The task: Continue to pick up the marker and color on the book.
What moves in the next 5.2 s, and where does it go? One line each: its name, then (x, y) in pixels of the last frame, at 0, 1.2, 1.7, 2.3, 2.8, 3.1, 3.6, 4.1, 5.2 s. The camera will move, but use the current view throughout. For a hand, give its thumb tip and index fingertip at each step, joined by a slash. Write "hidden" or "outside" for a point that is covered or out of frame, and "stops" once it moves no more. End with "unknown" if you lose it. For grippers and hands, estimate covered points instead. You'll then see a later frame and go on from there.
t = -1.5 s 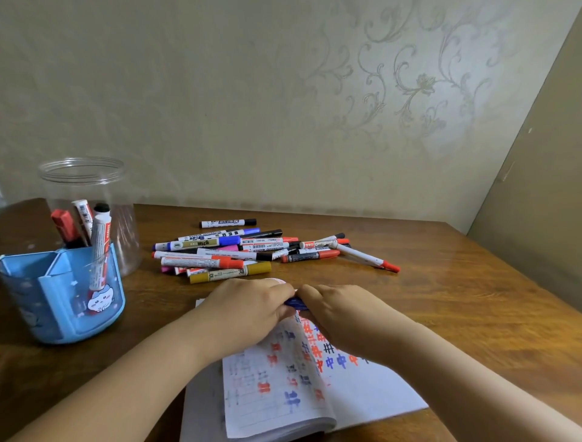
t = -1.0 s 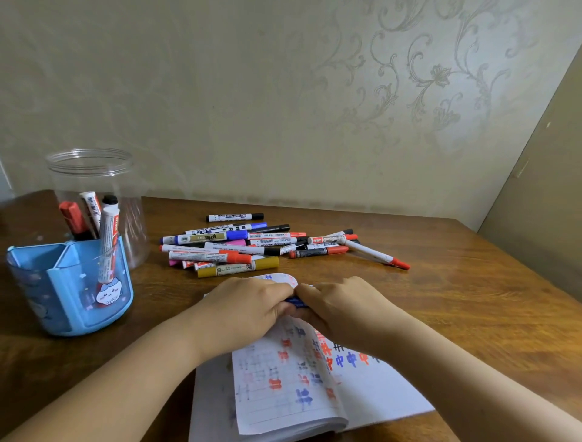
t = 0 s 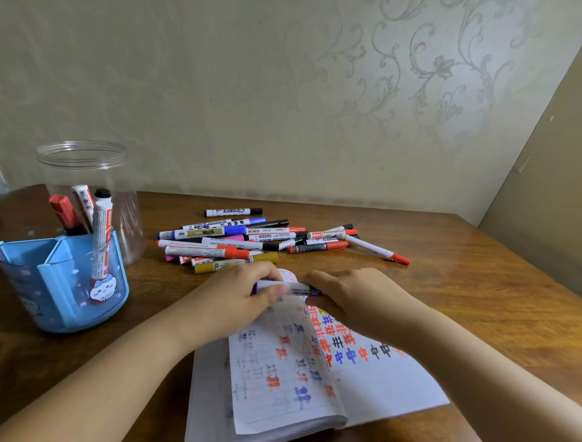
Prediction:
blue-capped white marker: (287, 288) (304, 278) hidden hidden (344, 300) (336, 293) (425, 315) (409, 348) (402, 357)
left hand: (290, 285)/(290, 288) (300, 277)/(303, 271) (297, 290)/(292, 310) (301, 299)/(301, 313) (304, 299)/(307, 312) (294, 287)/(280, 301) (342, 323)/(336, 321) (332, 344)/(333, 332) (328, 343)/(331, 337)
right hand: (302, 296)/(297, 280) (306, 291)/(316, 274) (285, 296)/(297, 302) (285, 304)/(294, 299) (290, 300)/(294, 298) (326, 290)/(317, 269) (379, 320)/(373, 309) (342, 345)/(365, 364) (337, 356)/(368, 375)

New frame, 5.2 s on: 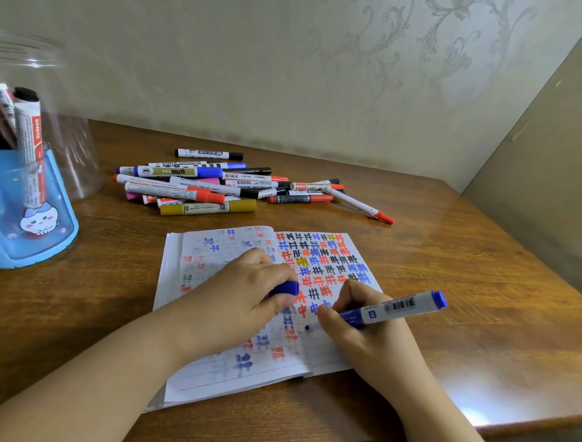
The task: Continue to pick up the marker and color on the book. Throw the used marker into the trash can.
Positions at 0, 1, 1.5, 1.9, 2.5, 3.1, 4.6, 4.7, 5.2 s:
blue-capped white marker: (382, 311) (359, 250) (309, 243) outside hidden hidden hidden hidden hidden
thick red-capped whiteboard marker: (175, 192) (175, 192) (175, 192) (175, 192) (175, 192) (175, 192) (298, 238) (307, 238) (291, 237)
left hand: (305, 294)/(308, 287) (305, 281)/(307, 286) (262, 255)/(268, 260) outside unknown
right hand: (314, 307)/(344, 326) (308, 234)/(331, 264) (330, 215)/(315, 229) outside unknown

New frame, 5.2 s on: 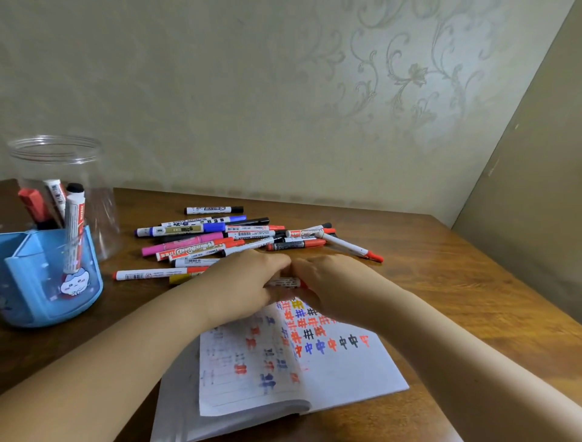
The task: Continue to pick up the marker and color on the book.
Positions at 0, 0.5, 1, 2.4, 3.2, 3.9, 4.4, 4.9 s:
thick red-capped whiteboard marker: (284, 283) (280, 282) (273, 281) (373, 289) (356, 343) (356, 344) (360, 342) (357, 250)
red marker cap: hidden hidden (298, 279) (286, 266) stops
left hand: (298, 288)/(293, 284) (287, 283)/(278, 294) (275, 280)/(273, 283) (306, 314)/(311, 320) (291, 342)/(308, 348) (289, 339)/(307, 343) (293, 339)/(308, 336) (283, 256)/(290, 248)
right hand: (289, 283)/(291, 277) (278, 285)/(283, 283) (283, 287)/(281, 266) (324, 304)/(344, 310) (310, 350)/(332, 364) (313, 350)/(334, 366) (313, 349)/(333, 367) (318, 251)/(321, 256)

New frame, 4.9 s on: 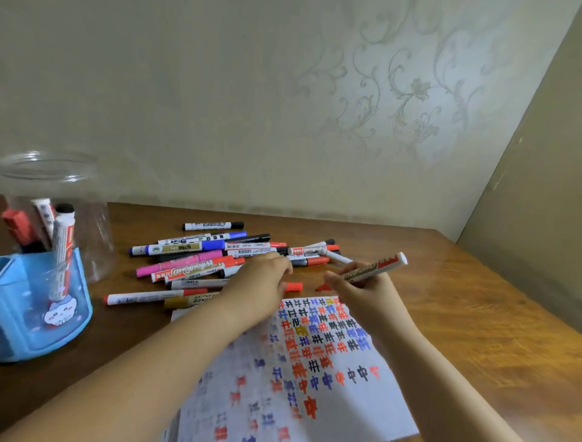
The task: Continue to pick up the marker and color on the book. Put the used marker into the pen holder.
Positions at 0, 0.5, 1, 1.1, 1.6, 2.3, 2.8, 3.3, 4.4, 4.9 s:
thick red-capped whiteboard marker: (366, 272) (356, 284) (319, 270) (318, 278) (304, 291) (309, 289) (264, 281) (81, 308) (31, 284) (31, 284)
yellow permanent marker: (195, 300) (195, 300) (195, 300) (195, 300) (195, 300) (195, 300) (195, 300) (195, 300) (195, 300) (204, 286)
red marker cap: (293, 287) (276, 263) (244, 292) (249, 292) (253, 309) (267, 312) (224, 298) (64, 274) (18, 249) (18, 249)
left hand: (286, 277)/(293, 267) (281, 264)/(293, 246) (239, 298)/(245, 283) (241, 297)/(252, 280) (256, 312)/(270, 297) (272, 310)/(278, 319) (234, 296)/(240, 287) outside (207, 276)/(207, 278) (213, 284)/(217, 265)
right hand: (324, 272)/(327, 278) (322, 274)/(325, 288) (286, 259)/(294, 275) (286, 268)/(292, 284) (275, 283)/(285, 298) (274, 281)/(282, 309) (264, 274)/(270, 276) (33, 304)/(52, 305) (257, 276)/(252, 271) (235, 281)/(229, 274)

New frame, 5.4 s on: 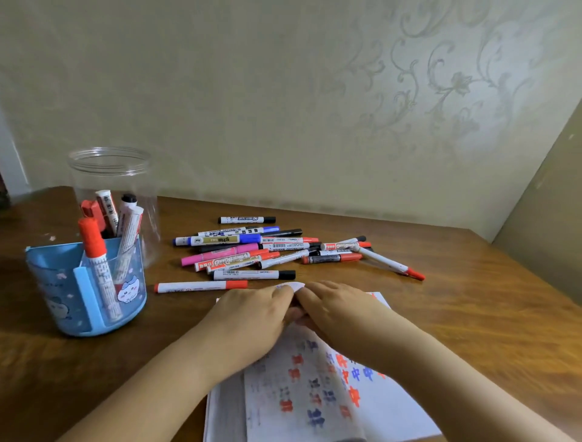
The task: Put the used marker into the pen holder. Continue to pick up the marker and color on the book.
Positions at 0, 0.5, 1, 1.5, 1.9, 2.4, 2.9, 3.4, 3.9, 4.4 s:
yellow permanent marker: (285, 296) (331, 320) (310, 313) (460, 323) (442, 380) (434, 384) (441, 384) (435, 383) (482, 363) (434, 305)
yellow marker cap: hidden hidden hidden (370, 346) (370, 346) (370, 346) (370, 346) (370, 346) (372, 345) (326, 308)
left hand: (308, 300)/(306, 288) (335, 320)/(316, 327) (311, 308)/(320, 293) (367, 315)/(365, 283) (346, 359)/(354, 369) (342, 357)/(357, 369) (342, 357)/(357, 370) (346, 355)/(356, 369) (371, 335)/(369, 311) (333, 309)/(343, 291)
right hand: (291, 315)/(301, 314) (313, 337)/(309, 301) (349, 324)/(342, 275) (392, 327)/(406, 330) (386, 369)/(405, 376) (382, 381)/(403, 390) (391, 378)/(412, 387) (384, 373)/(401, 382) (420, 338)/(440, 355) (390, 289)/(400, 304)

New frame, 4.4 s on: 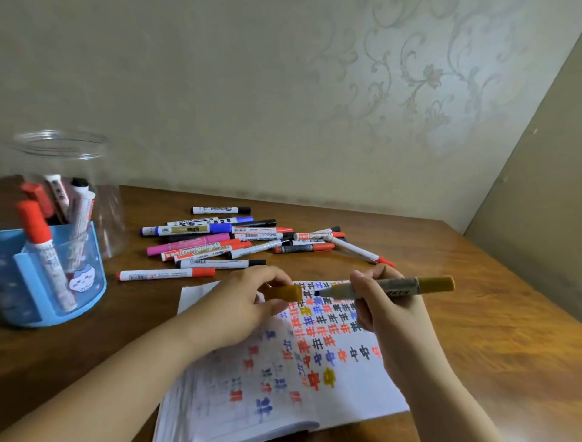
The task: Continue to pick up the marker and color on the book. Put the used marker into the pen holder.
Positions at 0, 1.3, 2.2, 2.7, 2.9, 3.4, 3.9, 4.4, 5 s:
yellow permanent marker: (386, 288) (316, 298) (282, 270) (109, 270) (4, 172) outside outside outside hidden
slim white marker with red cap: (166, 273) (166, 273) (166, 273) (166, 273) (166, 273) (166, 273) (152, 271) (232, 233) (331, 310)
yellow marker cap: (285, 293) (256, 307) (238, 287) (13, 316) outside hidden hidden hidden hidden
left hand: (293, 295)/(304, 277) (266, 311)/(273, 300) (247, 285)/(257, 283) (31, 313)/(38, 303) outside (35, 308)/(43, 303) (178, 273)/(183, 267) (228, 255)/(238, 255) (332, 294)/(327, 304)
right hand: (347, 274)/(356, 288) (287, 288)/(301, 302) (298, 258)/(291, 272) (123, 230)/(117, 250) (39, 126)/(34, 150) outside/(31, 169) (190, 273)/(190, 269) (217, 269)/(210, 282) (326, 314)/(325, 308)

